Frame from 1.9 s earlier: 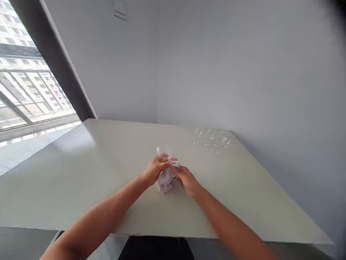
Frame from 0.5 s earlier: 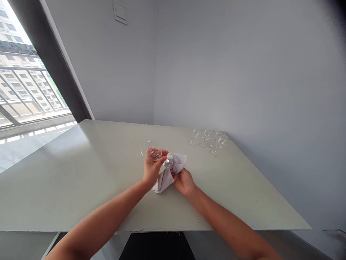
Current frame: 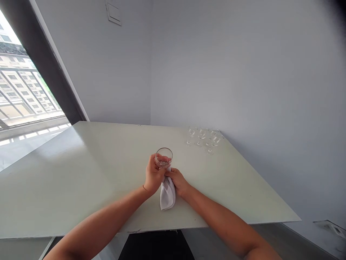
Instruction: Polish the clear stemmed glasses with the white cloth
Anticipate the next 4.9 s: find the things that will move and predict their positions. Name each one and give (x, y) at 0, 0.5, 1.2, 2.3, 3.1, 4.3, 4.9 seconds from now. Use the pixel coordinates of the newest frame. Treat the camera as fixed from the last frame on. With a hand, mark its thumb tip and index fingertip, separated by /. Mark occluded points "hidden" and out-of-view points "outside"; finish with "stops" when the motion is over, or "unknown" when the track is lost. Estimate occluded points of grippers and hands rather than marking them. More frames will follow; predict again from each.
white cloth: (168, 193) (175, 177) (164, 178) (173, 177) (170, 177) (163, 171) (154, 145)
clear stemmed glass: (164, 161) (156, 156) (156, 153) (201, 141) stops
left hand: (170, 165)/(161, 159) (169, 161)/(165, 157) (166, 159)/(162, 156) (173, 175)/(174, 168) (163, 168)/(163, 158) (176, 179)/(170, 162) (163, 148)/(162, 140)
right hand: (162, 170)/(163, 175) (171, 164)/(172, 167) (167, 162)/(166, 159) (198, 147)/(199, 149) (172, 172)/(175, 170) (181, 170)/(177, 167) (181, 172)/(178, 170)

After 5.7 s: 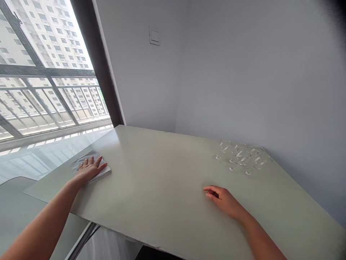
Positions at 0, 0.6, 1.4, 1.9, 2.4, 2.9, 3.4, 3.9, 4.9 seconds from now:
white cloth: (92, 168) (179, 191) (210, 222) (212, 223) (211, 217) (212, 224) stops
clear stemmed glass: (236, 160) (236, 160) (236, 160) (236, 160) (236, 160) (236, 160) (238, 157) (182, 156) (133, 140)
clear stemmed glass: (222, 149) (222, 149) (223, 148) (200, 145) (140, 136) (138, 134) stops
left hand: (105, 164)/(100, 157) (186, 192)/(186, 175) (218, 158)/(213, 148) (201, 146)/(201, 144) (144, 137)/(143, 136) (142, 138)/(140, 136) (152, 148)/(151, 144) (186, 161)/(187, 162) (131, 145)/(130, 142)
right hand: (208, 193)/(203, 191) (207, 189)/(201, 188) (198, 189)/(203, 196) (199, 191)/(204, 198) (199, 189)/(207, 200) (199, 188)/(207, 198) (231, 165)/(234, 164) (185, 168)/(183, 157) (249, 171)/(255, 169)

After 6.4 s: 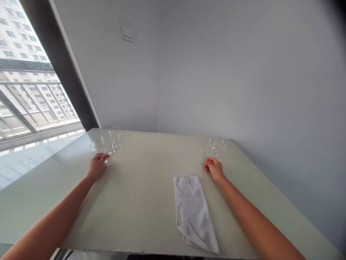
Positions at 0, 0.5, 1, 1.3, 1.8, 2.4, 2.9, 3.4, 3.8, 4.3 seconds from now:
clear stemmed glass: (211, 147) (208, 147) (173, 156) (148, 173) (90, 167) stops
clear stemmed glass: (222, 147) (222, 147) (222, 147) (222, 147) (222, 147) (223, 148) (190, 150) (120, 179) (74, 189) (75, 186)
left hand: (108, 154)/(108, 156) (109, 157)/(109, 157) (144, 170)/(144, 163) (156, 177)/(157, 175) (101, 169)/(101, 170) (87, 177)/(82, 170) (116, 177)/(119, 173) (129, 184)/(130, 182) (87, 189)/(86, 188) (80, 192)/(73, 188)
right hand: (205, 162)/(206, 159) (203, 152)/(205, 151) (171, 166)/(169, 164) (153, 183)/(148, 183) (194, 172)/(192, 173) (215, 153)/(218, 150) (185, 158)/(184, 154) (153, 199)/(147, 178) (189, 187)/(184, 179) (181, 221)/(177, 199)

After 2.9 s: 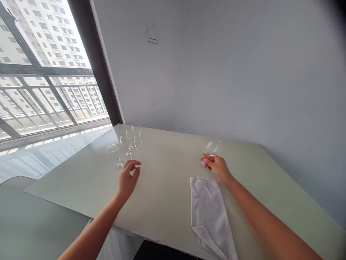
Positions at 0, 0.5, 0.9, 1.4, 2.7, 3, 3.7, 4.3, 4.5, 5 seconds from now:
white cloth: (210, 216) (210, 216) (210, 216) (206, 210) (232, 152) (265, 168) (193, 174) (267, 222) (304, 235) (228, 179)
clear stemmed glass: (211, 151) (143, 170) (106, 173) (107, 170) stops
left hand: (138, 168)/(141, 165) (150, 176)/(150, 174) (115, 174)/(114, 174) (110, 176)/(104, 172) unknown
right hand: (204, 159)/(203, 155) (170, 194)/(166, 173) (207, 189)/(202, 180) (196, 221)/(193, 198) (228, 149)/(227, 145) (257, 161)/(257, 157) (187, 180)/(186, 168) (254, 223)/(250, 204) (294, 224)/(302, 209) (215, 182)/(216, 169)

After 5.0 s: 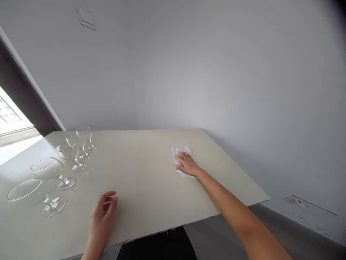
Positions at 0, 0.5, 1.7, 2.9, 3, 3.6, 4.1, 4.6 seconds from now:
white cloth: (184, 161) (163, 184) (168, 182) (157, 169) (156, 168) (161, 169) (162, 170) (160, 175)
clear stemmed glass: (86, 137) (86, 137) (109, 139) (148, 162) (152, 166) (155, 168) (154, 165) (152, 161)
left hand: (117, 197)/(115, 194) (113, 188)/(116, 185) (115, 139)/(114, 139) (152, 168)/(146, 158) (153, 170)/(149, 160) (152, 171)/(151, 174) (151, 167)/(151, 171) (149, 166)/(149, 168)
right hand: (175, 166)/(176, 156) (159, 174)/(157, 179) (153, 193)/(149, 180) unknown

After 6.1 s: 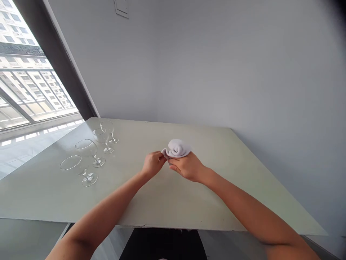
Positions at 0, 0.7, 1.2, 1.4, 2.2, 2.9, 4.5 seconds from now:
white cloth: (177, 149) (171, 146) (170, 163) (164, 173) (166, 160) (164, 178) (167, 184)
clear stemmed glass: (171, 152) (168, 148) (170, 147) (165, 149) (150, 145) (152, 146) (228, 134)
left hand: (166, 157)/(164, 162) (164, 154)/(165, 153) (166, 157)/(166, 157) (167, 154)/(170, 155) (157, 145)/(156, 149) (163, 150)/(159, 145) (162, 156)/(161, 149)
right hand: (171, 167)/(167, 162) (175, 146)/(170, 144) (171, 153)/(168, 155) (170, 157)/(167, 159) (161, 169)/(156, 162) (163, 162)/(162, 163) (222, 140)/(228, 140)

